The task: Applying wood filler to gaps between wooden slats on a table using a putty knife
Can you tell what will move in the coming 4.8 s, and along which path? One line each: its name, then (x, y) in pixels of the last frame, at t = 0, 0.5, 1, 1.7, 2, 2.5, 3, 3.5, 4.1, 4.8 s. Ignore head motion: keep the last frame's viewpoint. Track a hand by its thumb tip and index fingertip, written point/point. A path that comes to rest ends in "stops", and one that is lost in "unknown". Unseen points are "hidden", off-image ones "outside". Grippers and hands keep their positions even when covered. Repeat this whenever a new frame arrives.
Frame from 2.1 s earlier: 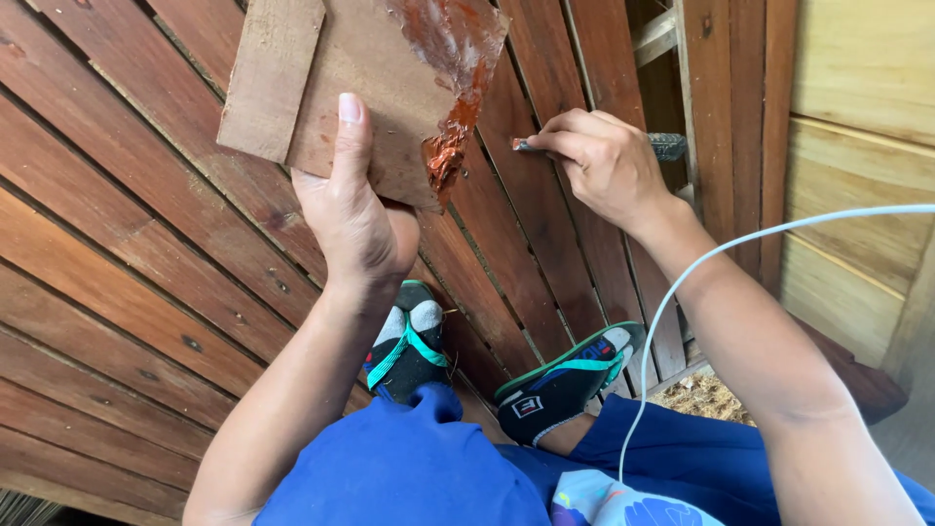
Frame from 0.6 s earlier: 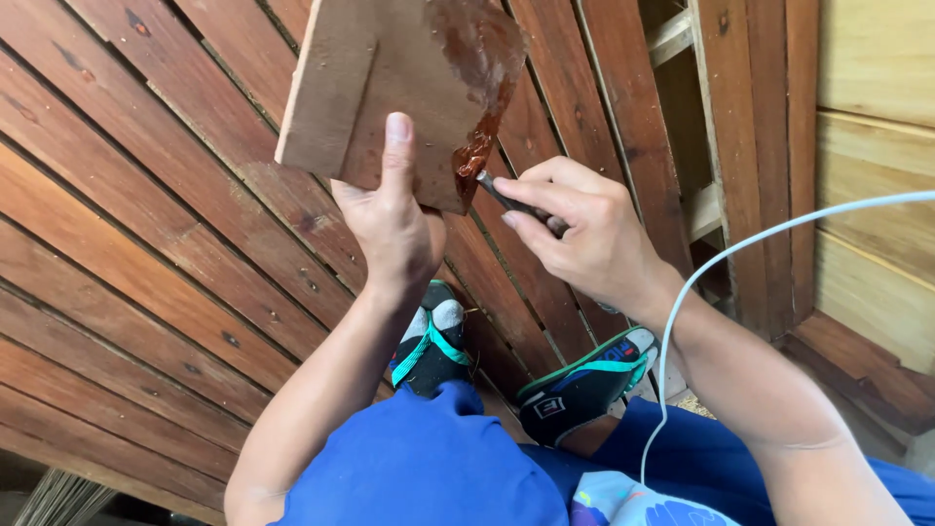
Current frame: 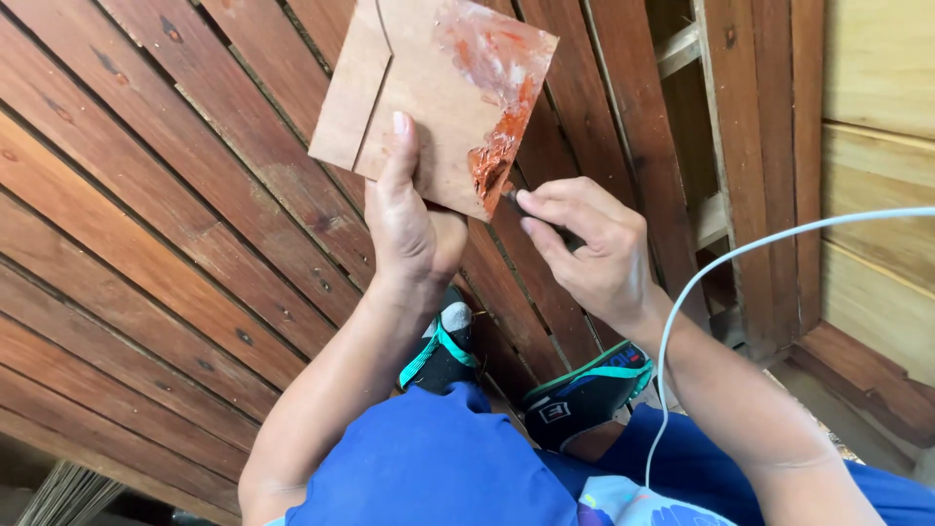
plywood palette with reddish wood filler: (431, 99) (419, 92) (404, 98) (397, 102) (398, 103) (415, 102) (415, 97) (410, 103) (400, 97) (398, 100)
narrow putty knife with dark handle: (567, 235) (576, 229) (557, 208) (559, 217) (532, 249) (551, 247) (568, 245) (571, 242) (556, 205) (569, 197)
left hand: (403, 105)/(395, 92) (399, 115)/(378, 100) (384, 118)/(356, 90) (377, 123)/(345, 94) (380, 123)/(352, 96) (405, 131)/(368, 101) (400, 125)/(365, 92) (387, 120)/(363, 97) (382, 116)/(350, 89) (379, 118)/(347, 91)
right hand: (523, 216)/(516, 200) (539, 200)/(520, 194) (534, 197)/(519, 188) (527, 210)/(520, 193) (506, 218)/(508, 201) (515, 232)/(501, 209) (519, 234)/(510, 210) (530, 217)/(516, 206) (532, 191)/(512, 181) (523, 192)/(516, 190)

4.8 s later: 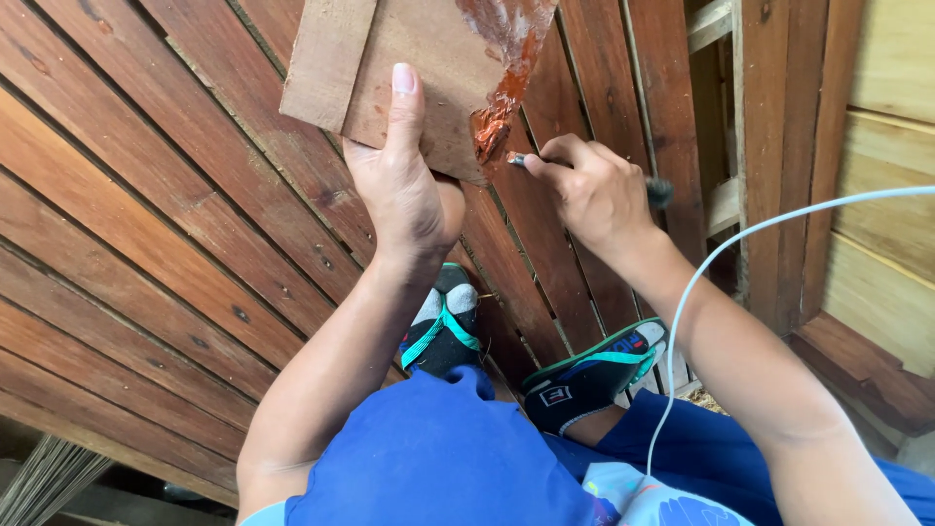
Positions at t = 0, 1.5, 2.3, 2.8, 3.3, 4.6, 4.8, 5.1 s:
plywood palette with reddish wood filler: (421, 58) (371, 66) (365, 64) (373, 60) (331, 77) (135, 456) (136, 452) (146, 434)
narrow putty knife with dark handle: (590, 175) (594, 83) (594, 84) (562, 215) (624, 200) (570, 216) (567, 210) (574, 221)
left hand: (400, 77)/(364, 45) (356, 71)/(326, 44) (353, 69)/(321, 44) (361, 69)/(323, 40) (327, 76)/(296, 53) outside/(128, 439) outside/(130, 436) (151, 504)/(139, 426)
right hand: (542, 168)/(535, 166) (565, 132)/(523, 137) (532, 132)/(526, 141) (525, 178)/(526, 153) (572, 170)/(562, 138) (535, 192)/(513, 175) (533, 191)/(514, 175) (536, 200)/(515, 176)

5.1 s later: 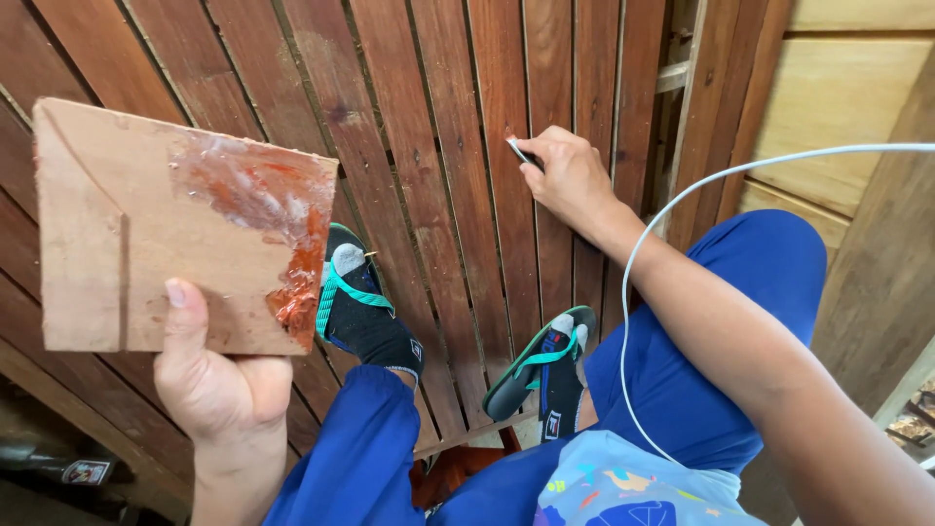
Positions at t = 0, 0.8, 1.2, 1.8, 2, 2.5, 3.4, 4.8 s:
plywood palette with reddish wood filler: (178, 234) (225, 250) (226, 252) (228, 256) (229, 253) (232, 255) (191, 257) (225, 494)
narrow putty knife with dark handle: (557, 190) (580, 137) (587, 118) (592, 125) (557, 187) (540, 201) (415, 349) (690, 307)
left hand: (183, 288)/(157, 235) (212, 285)/(202, 262) (226, 299)/(197, 263) (225, 301)/(204, 268) (226, 297)/(203, 267) (229, 299)/(203, 266) (192, 313)/(193, 279) outside/(282, 437)
right hand: (530, 165)/(517, 141) (535, 136)/(519, 131) (563, 137)/(515, 128) (536, 130)/(522, 120) (526, 154)/(518, 128) (509, 168)/(506, 145) (371, 347)/(346, 325) (662, 272)/(637, 252)

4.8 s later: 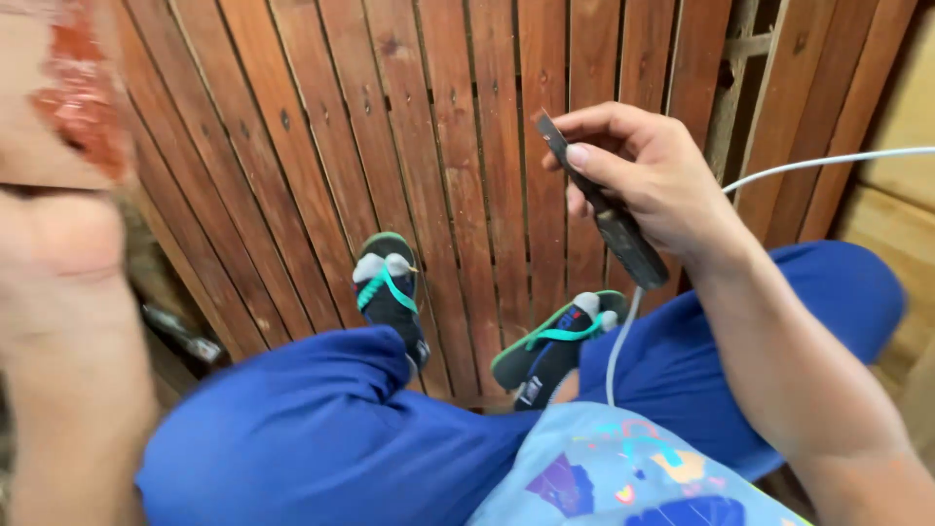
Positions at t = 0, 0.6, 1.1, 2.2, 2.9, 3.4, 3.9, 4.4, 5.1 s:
plywood palette with reddish wood filler: (44, 80) (276, 26) (283, 41) (202, 29) (196, 37) (212, 32) (257, 56) (266, 54) (268, 53)
narrow putty knife with dark handle: (602, 202) (481, 166) (355, 144) (393, 167) (436, 247) (582, 147) (515, 128) (514, 123) (487, 148)
left hand: (118, 175)/(110, 90) (252, 49)/(273, 52) (269, 67)/(267, 56) (187, 50)/(208, 36) (182, 63)/(209, 54) (192, 54)/(213, 52) (231, 76)/(254, 72) (241, 77)/(259, 76) (242, 69)/(254, 66)
right hand: (569, 153)/(551, 133) (480, 132)/(487, 108) (337, 126)/(327, 115) (371, 159)/(361, 148) (399, 325)/(442, 337) (580, 109)/(591, 85) (494, 108)/(481, 94) (493, 104)/(479, 92) (476, 110)/(479, 91)

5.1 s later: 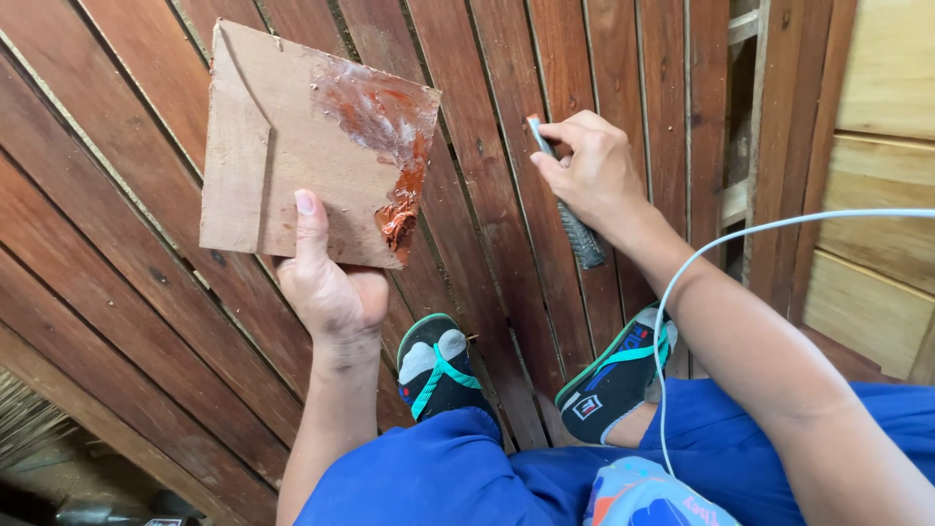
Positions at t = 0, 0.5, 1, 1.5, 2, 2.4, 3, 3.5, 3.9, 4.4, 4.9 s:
plywood palette with reddish wood filler: (318, 153) (319, 155) (314, 154) (314, 154) (321, 151) (341, 156) (342, 162) (341, 158) (346, 157) (326, 154) (311, 155)
narrow putty knife with dark handle: (564, 193) (586, 196) (612, 89) (614, 84) (569, 192) (528, 242) (516, 294) (519, 282) (517, 273) (550, 175) (549, 162)
left hand: (294, 186)/(292, 176) (297, 189)/(292, 173) (307, 200)/(282, 171) (306, 199)/(281, 170) (302, 184)/(299, 175) (329, 184)/(319, 174) (340, 200)/(330, 187) (325, 193)/(323, 182) (338, 189)/(324, 177) (320, 192)/(312, 182) (299, 193)/(300, 185)
right hand: (539, 154)/(538, 132) (551, 157)/(542, 137) (589, 120)/(536, 119) (565, 113)/(548, 113) (541, 161)/(531, 139) (482, 236)/(466, 217) (464, 282)/(447, 268) (473, 263)/(459, 259) (474, 251)/(457, 249) (520, 161)/(502, 154) (513, 155)/(498, 150)

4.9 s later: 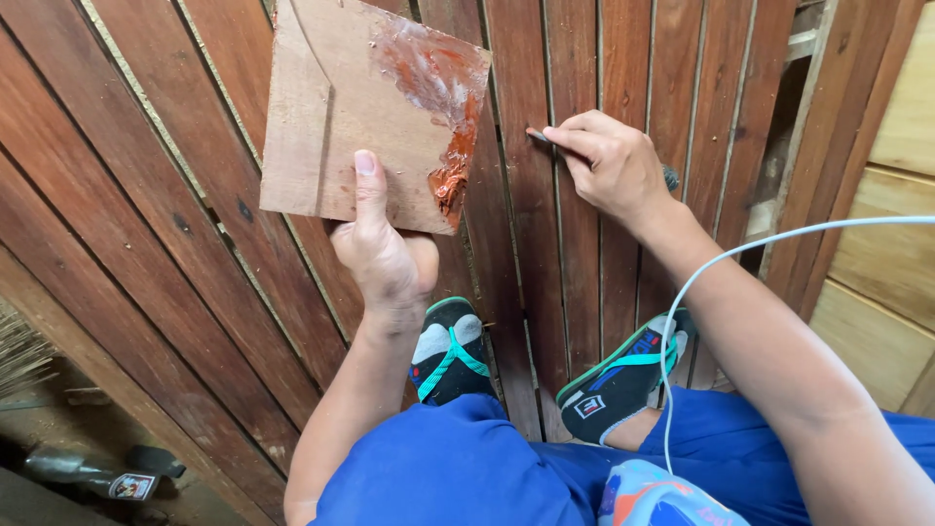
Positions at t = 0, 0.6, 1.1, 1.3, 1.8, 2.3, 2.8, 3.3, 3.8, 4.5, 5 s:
plywood palette with reddish wood filler: (374, 114) (369, 115) (388, 114) (397, 114) (397, 121) (396, 118) (377, 109) stops
narrow putty knife with dark handle: (599, 155) (566, 207) (567, 225) (559, 227) (552, 252) (566, 241) (622, 104) (617, 87) (634, 87) (560, 199) (566, 216)
left hand: (359, 151)/(356, 144) (358, 146)/(356, 143) (379, 152)/(368, 143) (394, 153)/(391, 146) (368, 143)/(375, 138) (382, 142)/(377, 139) (367, 157)/(359, 136) (358, 157)/(344, 135) (357, 154)/(350, 134) (356, 138)/(357, 133) (359, 135)/(357, 129)
right hand: (562, 144)/(548, 137) (538, 166)/(537, 146) (522, 211)/(507, 194) (516, 208)/(504, 200) (507, 232)/(499, 231) (523, 218)/(506, 220) (580, 123)/(547, 119) (588, 119)/(541, 115) (568, 111)/(553, 111) (535, 162)/(537, 137) (535, 172)/(534, 154)

